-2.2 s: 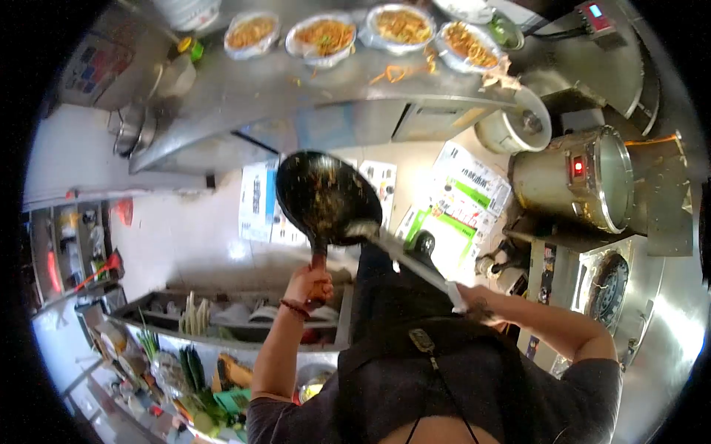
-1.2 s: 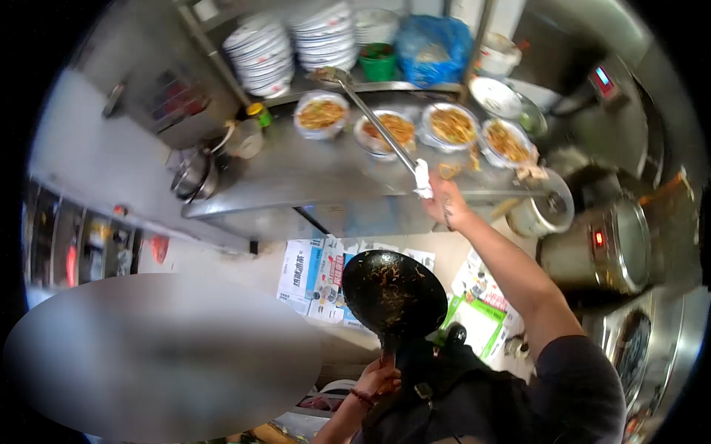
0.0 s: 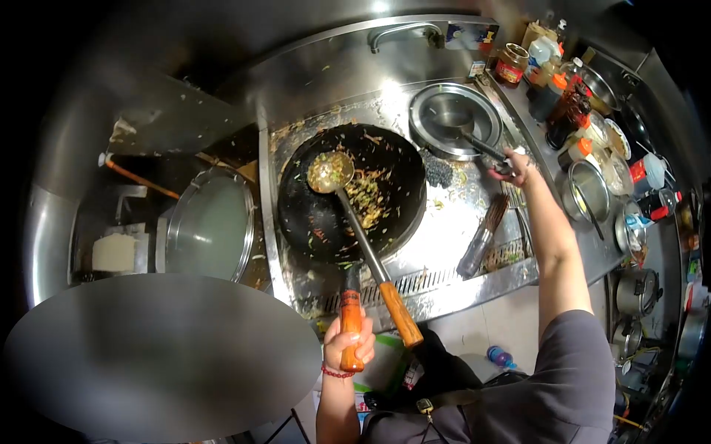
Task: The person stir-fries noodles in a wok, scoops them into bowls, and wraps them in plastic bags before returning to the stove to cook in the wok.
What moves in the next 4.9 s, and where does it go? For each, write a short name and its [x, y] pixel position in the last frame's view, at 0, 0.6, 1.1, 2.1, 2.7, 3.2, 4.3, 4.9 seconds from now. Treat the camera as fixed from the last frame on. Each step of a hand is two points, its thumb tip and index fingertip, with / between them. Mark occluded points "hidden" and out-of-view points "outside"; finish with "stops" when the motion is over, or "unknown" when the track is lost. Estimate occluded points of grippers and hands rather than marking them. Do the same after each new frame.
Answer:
steel water scoop: [453, 120] [463, 123] [415, 126] hidden hidden hidden hidden hidden
crumpled white tissue: [511, 162] [507, 151] [518, 231] [487, 170] [220, 344] [254, 425] outside outside
left hand: [351, 339]/[360, 313] [348, 338]/[350, 334] [349, 322]/[343, 322] [328, 375]/[321, 370] outside outside outside outside
right hand: [504, 148]/[500, 155] [489, 152]/[490, 155] [499, 244]/[482, 228] [481, 183]/[483, 182] [215, 353]/[233, 342] [254, 427]/[250, 419] outside outside

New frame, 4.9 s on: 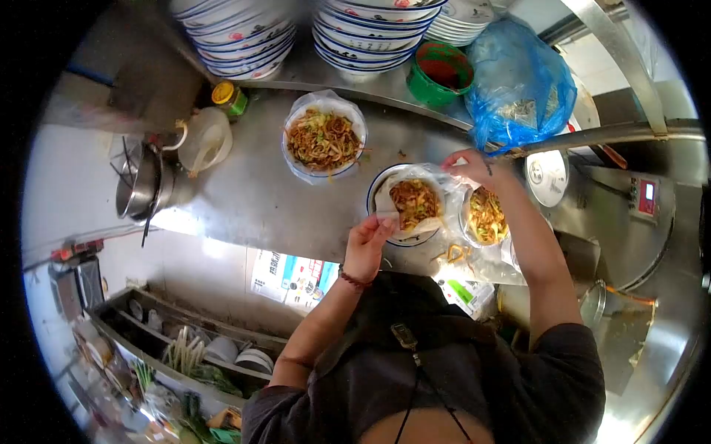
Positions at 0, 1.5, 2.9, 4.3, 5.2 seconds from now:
crumpled white tissue: [458, 164] [434, 129] [357, 131] [325, 163] [441, 181]
small clear bag of fried noodles: [323, 138] [322, 125] [296, 158] [301, 174] [304, 165]
left hand: [389, 223]/[395, 221] [330, 168]/[316, 144] [257, 171]/[239, 158] [299, 148]/[300, 149] [396, 235]/[371, 205]
right hand: [451, 178]/[444, 170] [424, 135]/[427, 127] [333, 135]/[331, 126] [307, 163]/[302, 156] [439, 192]/[444, 166]

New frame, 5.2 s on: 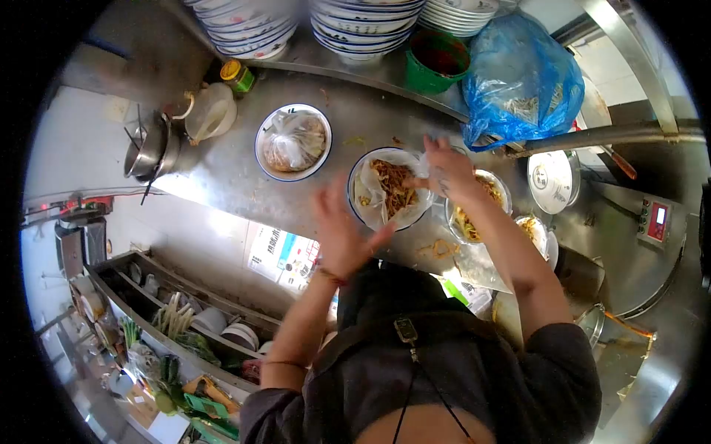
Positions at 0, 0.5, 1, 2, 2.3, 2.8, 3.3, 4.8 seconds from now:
crumpled white tissue: [425, 166] [463, 203] [486, 199] [424, 188] [412, 210] [424, 214] [524, 189] [567, 226]
small clear bag of fried noodles: [475, 209] [475, 209] [475, 209] [475, 209] [475, 209] [475, 209] [475, 209] [506, 218]
left hand: [361, 211]/[334, 175] [369, 214]/[372, 197] [406, 207]/[412, 196] [400, 194]/[402, 181] [400, 193]/[397, 192] [388, 177]/[395, 173] [431, 246]/[437, 243] [464, 224]/[466, 224]
right hand: [422, 178]/[430, 152] [445, 204]/[447, 178] [468, 184]/[461, 181] [404, 194]/[406, 176] [415, 204]/[411, 186] [413, 207]/[410, 196] [515, 198]/[512, 191] [553, 214]/[548, 200]

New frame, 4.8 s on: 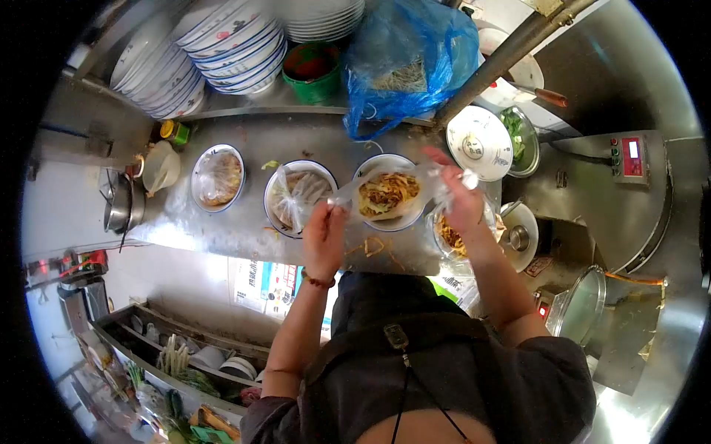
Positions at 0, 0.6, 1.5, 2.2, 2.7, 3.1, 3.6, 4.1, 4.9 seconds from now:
crumpled white tissue: [469, 179] [431, 189] [493, 228] [524, 209] [550, 228] [516, 241] [542, 249] [496, 243] [497, 229]
small clear bag of fried noodles: [453, 231] [453, 231] [453, 231] [490, 222] [498, 238] [479, 232] [493, 240] [471, 245] [479, 240]
left hand: [339, 210]/[345, 209] [389, 187]/[395, 174] [390, 197]/[398, 183] [472, 245]/[469, 241] [472, 256]/[469, 250] [502, 254]/[504, 247] [469, 243]/[467, 235] [486, 233]/[490, 219] [490, 229]/[495, 219]
right hand: [441, 170]/[434, 158] [406, 191]/[409, 176] [492, 217]/[480, 201] [515, 204]/[515, 193] [536, 221]/[532, 218] [516, 236]/[518, 235] [531, 235]/[531, 229] [484, 240]/[480, 229] [485, 237]/[486, 235]

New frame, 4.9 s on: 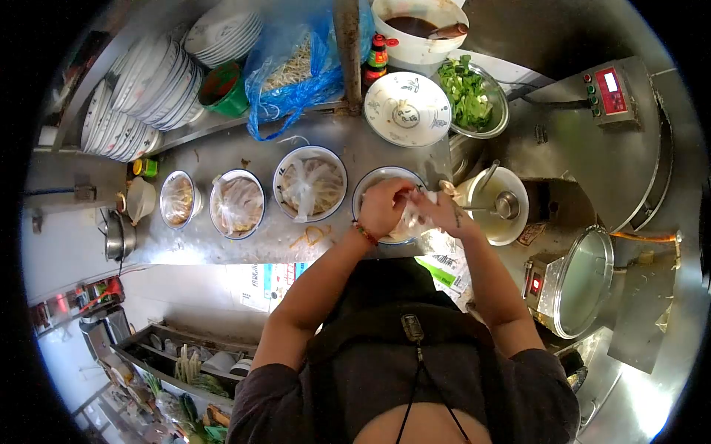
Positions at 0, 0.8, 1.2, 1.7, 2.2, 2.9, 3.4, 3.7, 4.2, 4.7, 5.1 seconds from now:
crumpled white tissue: [429, 198] hidden hidden [187, 336] [121, 311] [87, 321] [80, 318] [83, 324] [94, 357] [108, 383] [114, 380]
small clear bag of fried noodles: [400, 213] [392, 224] [374, 242] hidden hidden hidden hidden hidden hidden hidden hidden
left hand: [406, 199]/[411, 187] [395, 199]/[396, 190] [352, 234]/[351, 209] [204, 360]/[199, 353] [144, 359]/[141, 356] [88, 324]/[88, 320] [80, 319]/[81, 319] [84, 325]/[84, 323] [95, 358]/[96, 359] [124, 394]/[125, 395] [139, 411]/[140, 412]
right hand: [413, 208]/[419, 206] [410, 209]/[410, 195] [395, 202]/[395, 193] [180, 331]/[180, 329] [118, 310]/[121, 310] [88, 323]/[86, 318] [79, 318]/[78, 320] [82, 324]/[82, 325] [93, 356]/[94, 359] [108, 383]/[108, 382] [114, 380]/[113, 378]

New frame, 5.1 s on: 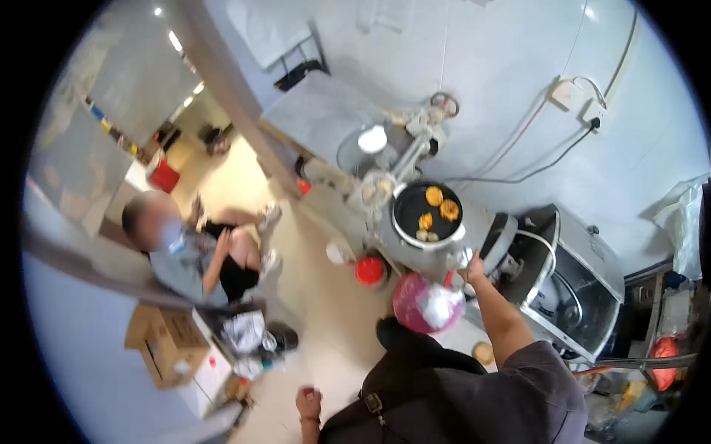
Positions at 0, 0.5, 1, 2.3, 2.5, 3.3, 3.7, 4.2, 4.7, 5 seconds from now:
large translucent plastic bag: [381, 13] [381, 13] outside outside outside outside hidden hidden hidden hidden
left hand: [318, 391]/[314, 389] [242, 218]/[240, 217] [263, 161]/[261, 160] outside outside outside unknown
right hand: [463, 261]/[469, 257] [397, 47]/[394, 34] [402, 30]/[392, 11] outside outside outside unknown

